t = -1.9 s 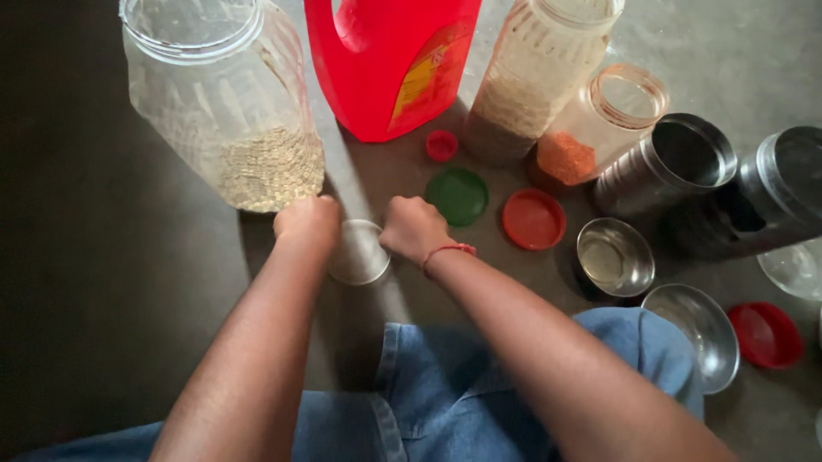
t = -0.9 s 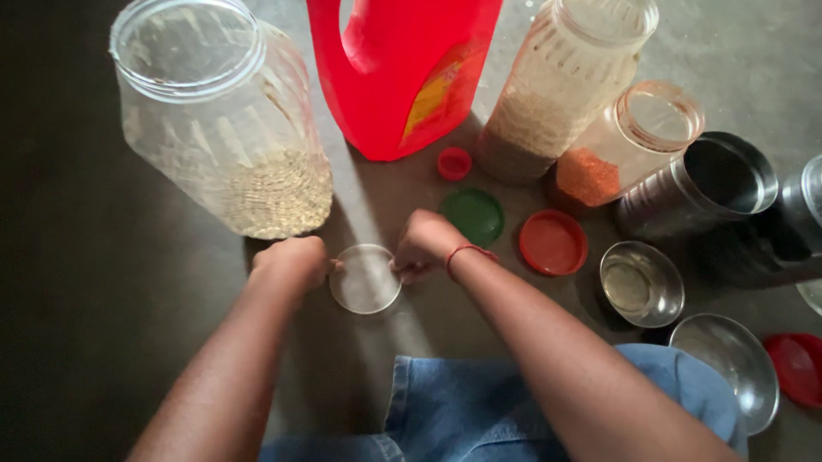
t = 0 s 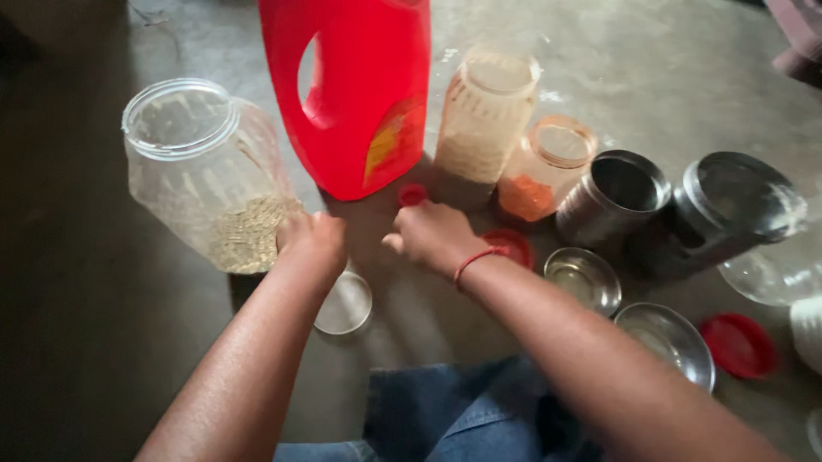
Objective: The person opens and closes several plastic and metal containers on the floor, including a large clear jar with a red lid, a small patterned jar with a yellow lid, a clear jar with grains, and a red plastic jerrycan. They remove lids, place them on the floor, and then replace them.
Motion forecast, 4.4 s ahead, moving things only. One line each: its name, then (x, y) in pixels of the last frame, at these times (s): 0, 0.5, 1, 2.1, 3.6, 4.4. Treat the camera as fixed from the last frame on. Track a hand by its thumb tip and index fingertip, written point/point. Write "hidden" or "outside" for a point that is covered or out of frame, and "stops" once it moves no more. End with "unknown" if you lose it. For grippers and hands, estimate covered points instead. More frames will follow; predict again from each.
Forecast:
small red screw cap: (411, 194) (411, 194) (411, 194) (407, 193) (393, 150) outside
left hand: (330, 246)/(333, 235) (388, 219)/(368, 195) (355, 200)/(361, 184) (385, 142)/(369, 115) (367, 141)/(376, 132) outside
right hand: (387, 245)/(406, 243) (476, 158)/(484, 147) (503, 211)/(524, 168) (413, 203)/(407, 193) (386, 150)/(406, 109) outside

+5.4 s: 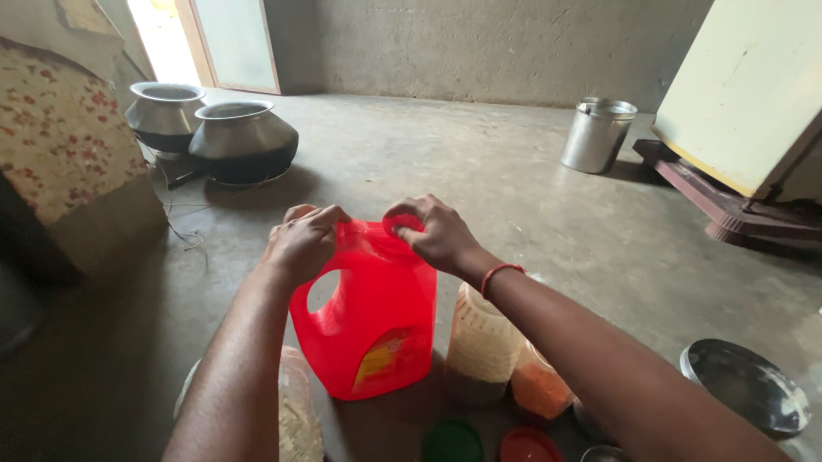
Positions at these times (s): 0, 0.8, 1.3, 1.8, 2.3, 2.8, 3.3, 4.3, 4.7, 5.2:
small red screw cap: (402, 225) (392, 212) (396, 209) (396, 211) (393, 214) (395, 207) (400, 222) (395, 220) stops
left hand: (328, 225)/(345, 219) (339, 218)/(332, 217) (335, 221)/(335, 221) (336, 216)/(335, 216) (339, 216)/(337, 215) stops
right hand: (392, 229)/(389, 215) (381, 230)/(391, 186) (388, 219)/(397, 204) (402, 230)/(391, 204) (396, 226)/(394, 218) (374, 209)/(413, 224) (425, 230)/(380, 230) (367, 207)/(355, 191) (407, 238)/(374, 221) (407, 229)/(380, 218)

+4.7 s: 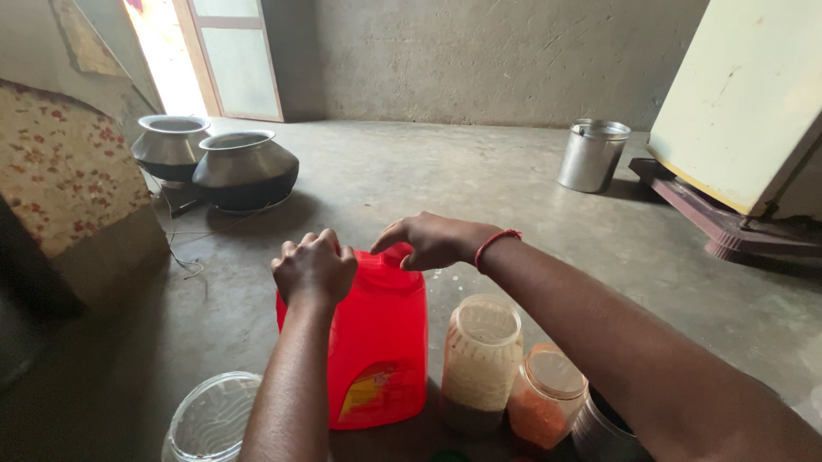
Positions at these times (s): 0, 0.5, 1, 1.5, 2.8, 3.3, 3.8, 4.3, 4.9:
right hand: (406, 270)/(374, 253) (406, 260)/(379, 249) (387, 262)/(393, 249) (375, 260)/(396, 253) (384, 258)/(394, 257) (381, 270)/(398, 254) (380, 263)/(401, 245) (382, 243)/(404, 267) (417, 276)/(374, 257)

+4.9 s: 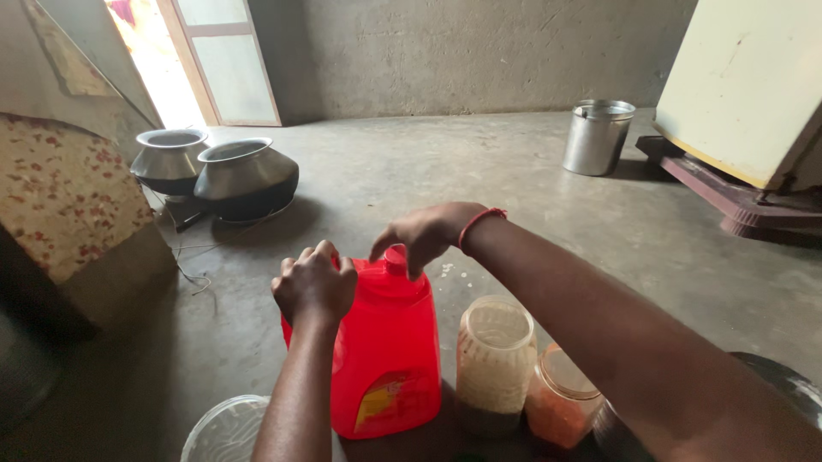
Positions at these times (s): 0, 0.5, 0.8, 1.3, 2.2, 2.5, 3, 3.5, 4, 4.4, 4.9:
right hand: (418, 278)/(374, 261) (394, 275)/(389, 257) (367, 240)/(386, 212) (409, 276)/(378, 260) (407, 278)/(380, 242) (384, 270)/(401, 224) (418, 274)/(385, 276) (378, 278)/(367, 242) (408, 272)/(380, 268) (398, 277)/(381, 261) (398, 288)/(369, 263)

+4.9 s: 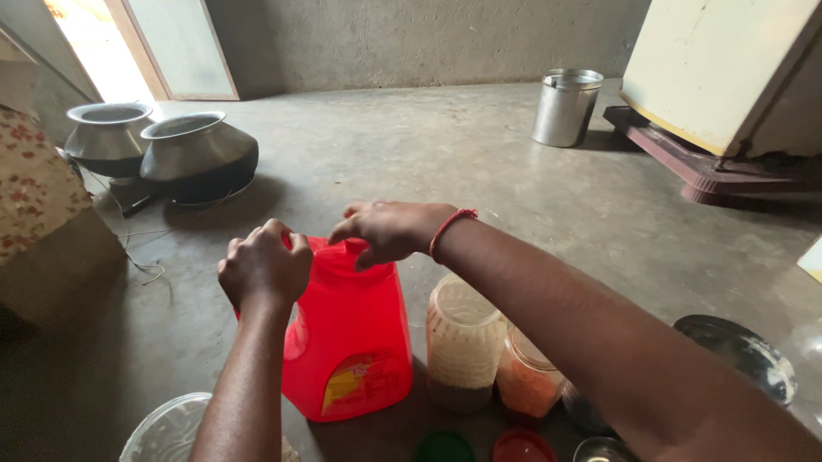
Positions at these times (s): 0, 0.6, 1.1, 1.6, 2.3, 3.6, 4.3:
right hand: (359, 268)/(328, 243) (353, 255)/(360, 244) (339, 260)/(348, 242) (339, 241)/(359, 237) (343, 234)/(362, 242) (347, 224)/(364, 252) (365, 258)/(403, 200)

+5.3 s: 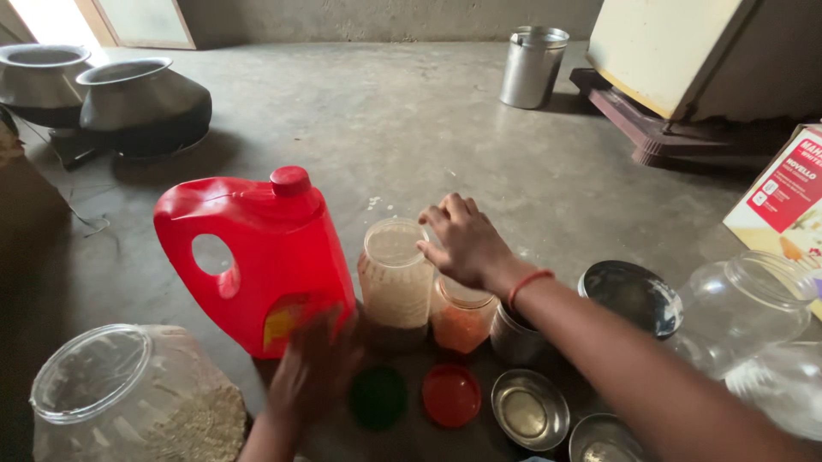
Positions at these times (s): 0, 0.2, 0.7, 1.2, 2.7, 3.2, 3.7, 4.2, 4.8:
green plastic lid: (378, 397) (378, 397) (378, 397) (383, 391) (370, 395) (372, 394) (361, 388) (345, 365) (398, 309)
left hand: (359, 354)/(351, 312) (361, 440)/(369, 397) outside/(356, 414) (366, 405)/(354, 398) (360, 402)/(358, 409) (359, 403)/(356, 407) (348, 400)/(335, 400) (326, 372)/(313, 372) (364, 323)/(360, 328)
right hand: (417, 247)/(422, 218) (410, 291)/(412, 282) (397, 421)/(396, 411) (398, 410)/(402, 397) (377, 379)/(365, 364) (388, 428)/(365, 368) (380, 410)/(373, 341) (353, 399)/(357, 319) (398, 351)/(399, 242)

